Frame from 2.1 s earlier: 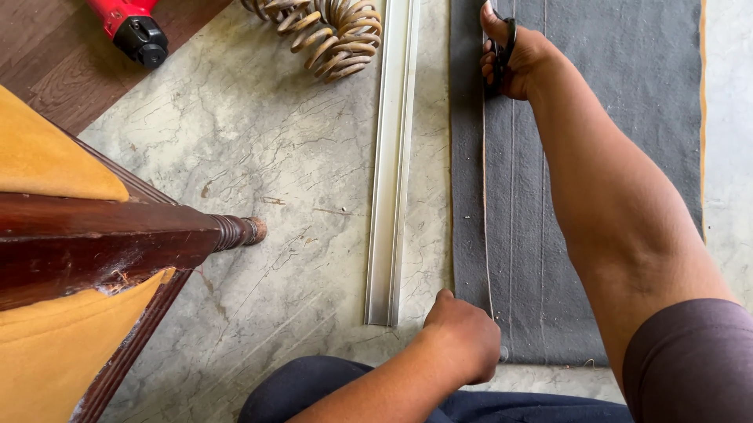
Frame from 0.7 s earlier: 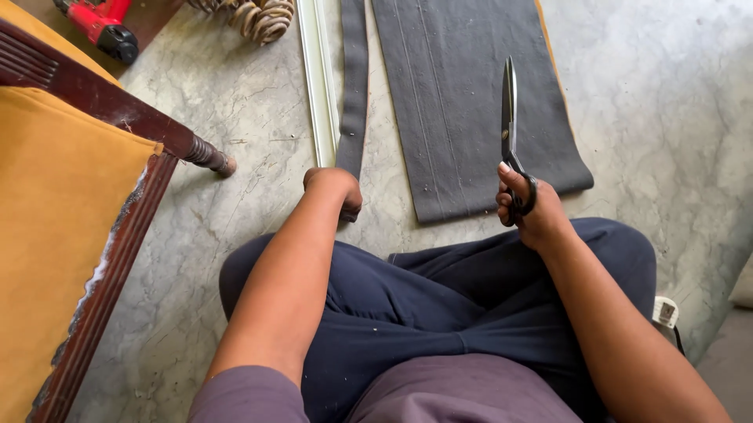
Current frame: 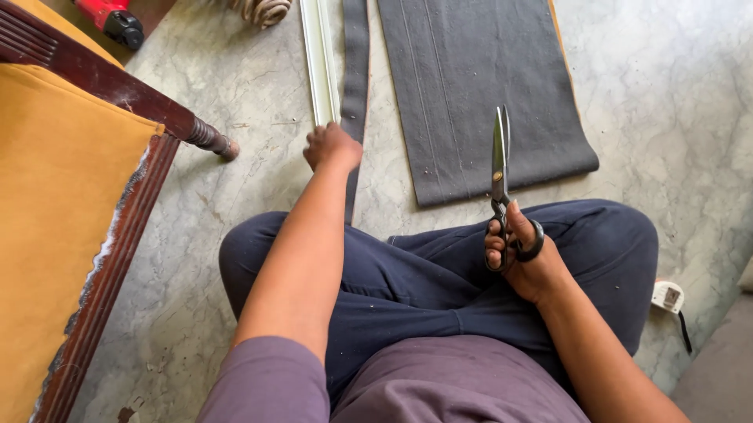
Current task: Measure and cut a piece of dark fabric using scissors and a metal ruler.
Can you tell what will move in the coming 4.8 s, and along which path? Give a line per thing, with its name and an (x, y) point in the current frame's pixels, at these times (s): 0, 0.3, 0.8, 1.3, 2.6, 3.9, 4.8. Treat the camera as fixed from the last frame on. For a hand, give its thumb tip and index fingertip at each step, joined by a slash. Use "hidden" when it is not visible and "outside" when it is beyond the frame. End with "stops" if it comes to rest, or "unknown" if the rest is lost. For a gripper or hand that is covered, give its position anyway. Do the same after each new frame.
black-handled scissors: (500, 190) (486, 194) (480, 197) (477, 193) (497, 199) (438, 265) (428, 238)
dark gray fabric strip: (355, 82) (353, 72) (354, 55) (295, 7) (285, 76) stops
folded dark gray fabric sheet: (482, 94) (482, 94) (482, 94) (482, 94) (482, 94) (453, 143) (445, 141)
left hand: (350, 142)/(337, 126) (357, 156)/(329, 136) (354, 160)/(347, 158) (255, 54)/(246, 67) (424, 159)/(411, 170) (415, 185)/(399, 189) (414, 183)/(407, 190)
right hand: (519, 203)/(497, 228) (500, 211)/(482, 237) (488, 215)/(477, 239) (483, 213)/(474, 238) (498, 224)/(490, 243) (462, 257)/(446, 307) (441, 228)/(428, 276)

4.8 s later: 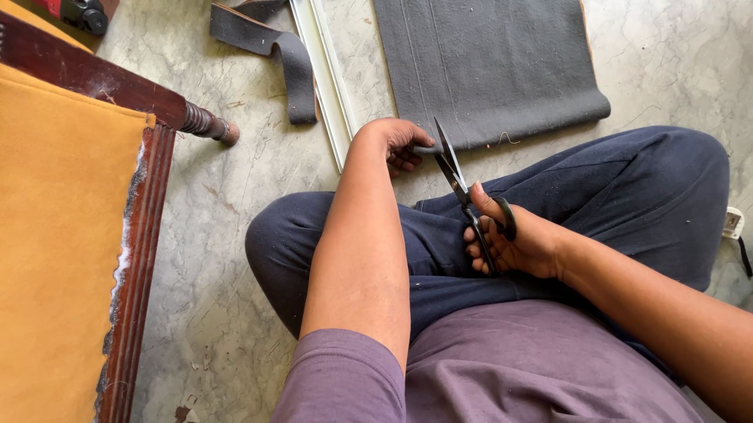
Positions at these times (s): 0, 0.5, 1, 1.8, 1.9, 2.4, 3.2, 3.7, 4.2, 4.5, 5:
black-handled scissors: (466, 197) (462, 192) (461, 197) (460, 196) (459, 191) (454, 172) (445, 151) (441, 153) (441, 139) (435, 132) (432, 131)
folded dark gray fabric sheet: (488, 68) (490, 70) (488, 70) (486, 74) (486, 75) (487, 73) (487, 76) (490, 76) (508, 57) stops
left hand: (434, 143)/(425, 152) (435, 143)/(427, 152) (435, 147)/(426, 155) (434, 147)/(424, 155) (434, 148)/(424, 156) (435, 146)/(423, 155) (430, 151)/(416, 156) (427, 154)/(415, 157) (402, 158)/(395, 159) (407, 163)/(388, 161) (421, 115)/(393, 123)
right hand: (480, 184)/(472, 240) (475, 185)/(470, 234) (467, 195)/(472, 233) (463, 200)/(470, 234) (469, 189)/(468, 230) (461, 172)/(460, 210) (452, 150)/(448, 191) (443, 161)/(450, 189) (445, 143)/(441, 181) (436, 140)/(437, 173) (430, 144)/(437, 167)

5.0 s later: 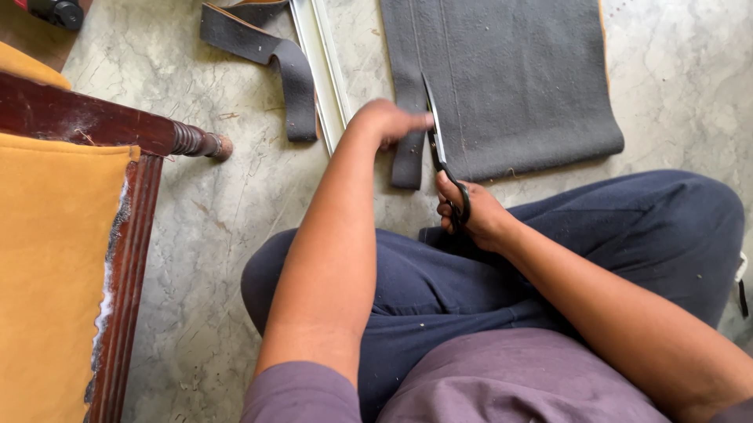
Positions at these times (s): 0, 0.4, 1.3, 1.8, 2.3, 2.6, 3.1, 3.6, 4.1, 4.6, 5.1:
black-handled scissors: (441, 159) (432, 121) (429, 92) (425, 97) (417, 66) (413, 40) (405, 32) (395, 9) outside outside outside
dark gray fabric strip: (408, 94) (408, 80) (406, 67) (403, 62) (400, 62) (400, 57) (393, 57) (393, 61) (391, 58) (388, 59) (384, 54)
left hand: (428, 134)/(396, 138) (414, 107)/(400, 121) (402, 114)/(400, 123) (396, 114)/(398, 120) (395, 116)/(397, 123) (396, 115)/(397, 121) (393, 116)/(396, 121) (393, 114)/(395, 118) (389, 117)/(395, 120) stops
right hand: (439, 174)/(443, 197) (443, 138)/(435, 174) (436, 106)/(434, 141) (422, 105)/(431, 134) (413, 80)/(426, 106) (418, 51)/(420, 88) (399, 45)/(416, 70) (389, 20)/(405, 45) outside/(396, 12) outside outside

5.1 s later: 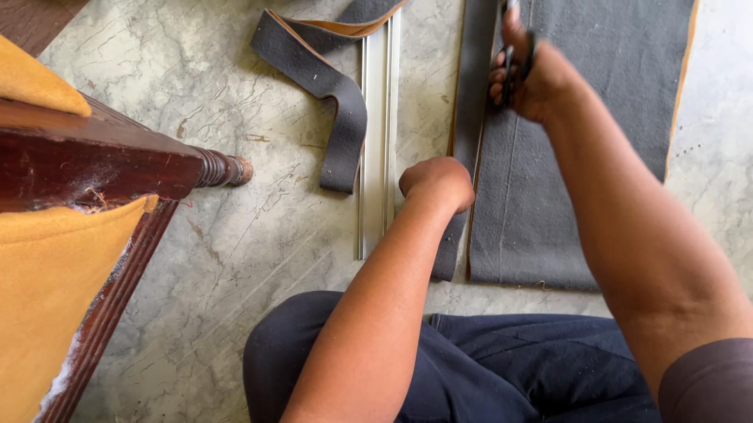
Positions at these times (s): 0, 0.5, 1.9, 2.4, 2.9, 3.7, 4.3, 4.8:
black-handled scissors: (512, 41) (515, 26) outside outside (615, 166) (578, 358) (578, 375) outside
dark gray fabric strip: (468, 123) (468, 124) (478, 107) (477, 104) (481, 109) (263, 65) (356, 81) (380, 104)
left hand: (447, 194)/(447, 192) (448, 201)/(447, 198) (450, 205)/(447, 203) (451, 206)/(449, 203) (444, 167)/(429, 155) (248, 53)/(230, 41) (359, 130)/(344, 93) (484, 243)/(478, 209)
right hand: (508, 12)/(505, 53) outside/(507, 28) outside outside (636, 186)/(604, 213) (576, 404)/(555, 410) (575, 417)/outside outside

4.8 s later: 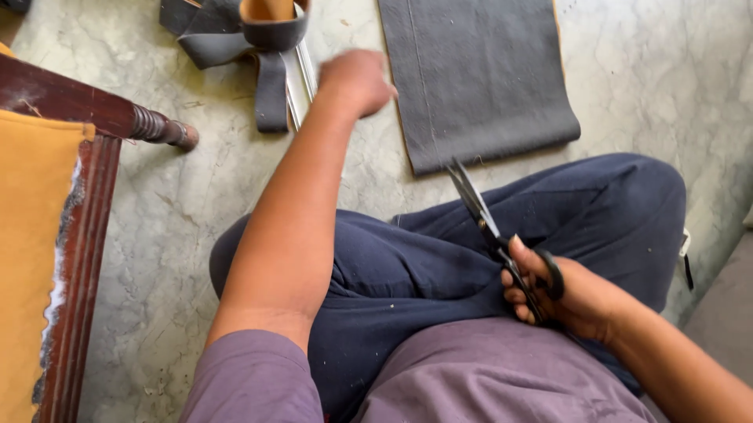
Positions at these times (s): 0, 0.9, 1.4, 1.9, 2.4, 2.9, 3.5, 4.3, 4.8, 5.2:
black-handled scissors: (494, 239) (491, 235) (491, 224) (482, 212) (481, 209) (482, 212) (477, 202) (466, 191) (459, 166) (455, 165)
folded dark gray fabric sheet: (476, 76) (468, 64) (469, 73) (471, 78) (470, 80) (470, 80) (469, 80) (468, 83) (472, 89) (472, 88)
left hand: (392, 97)/(380, 76) (416, 180)/(426, 156) (422, 160)/(416, 165) (423, 164)/(418, 166) (424, 163)/(418, 167) (423, 162)/(418, 165) (423, 160)/(422, 160) (421, 161)/(419, 160) (420, 158)/(420, 157) (416, 159)/(415, 162)
right hand: (518, 237)/(510, 282) (508, 225)/(501, 277) (506, 216)/(497, 269) (495, 203)/(485, 254) (490, 209)/(488, 249) (481, 223)/(489, 252) (486, 202)/(485, 243) (463, 204)/(473, 231) (469, 164)/(462, 206) (452, 176)/(462, 203)

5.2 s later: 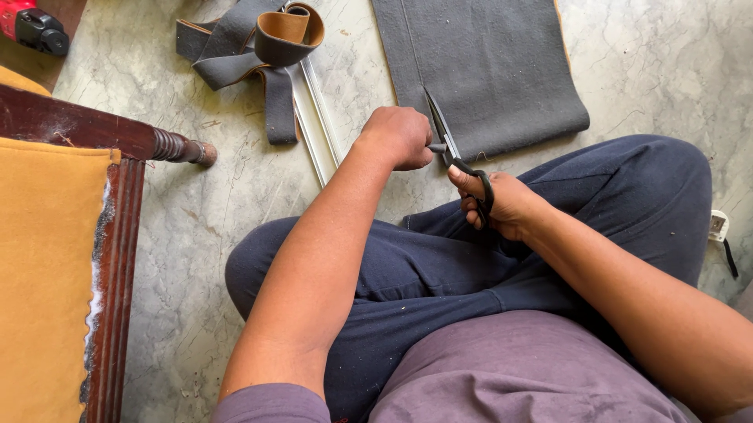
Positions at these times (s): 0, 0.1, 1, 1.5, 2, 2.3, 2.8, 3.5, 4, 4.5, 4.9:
black-handled scissors: (454, 157) (453, 158) (439, 129) (429, 102) (420, 76) (420, 80) (407, 43) (393, 22) outside outside outside
folded dark gray fabric sheet: (480, 73) (479, 73) (472, 53) (466, 47) (462, 43) (463, 43) (462, 39) (457, 34) (451, 24) (449, 9) (445, 5)
left hand: (415, 156)/(415, 158) (415, 154)/(414, 158) (413, 146)/(405, 147) (418, 143)/(416, 145) (409, 143)/(416, 143) (411, 145)/(412, 147) (408, 146)/(406, 150) (408, 146)/(405, 152) (412, 144)/(409, 148) stops
right hand: (452, 169)/(466, 195) (451, 170)/(466, 195) (442, 145)/(452, 171) (436, 119)/(442, 148) (432, 82)/(431, 119) (420, 93)/(430, 117) (411, 52)/(419, 88) (392, 36)/(406, 62) outside/(390, 27) outside/(381, 7) outside/(380, 5)

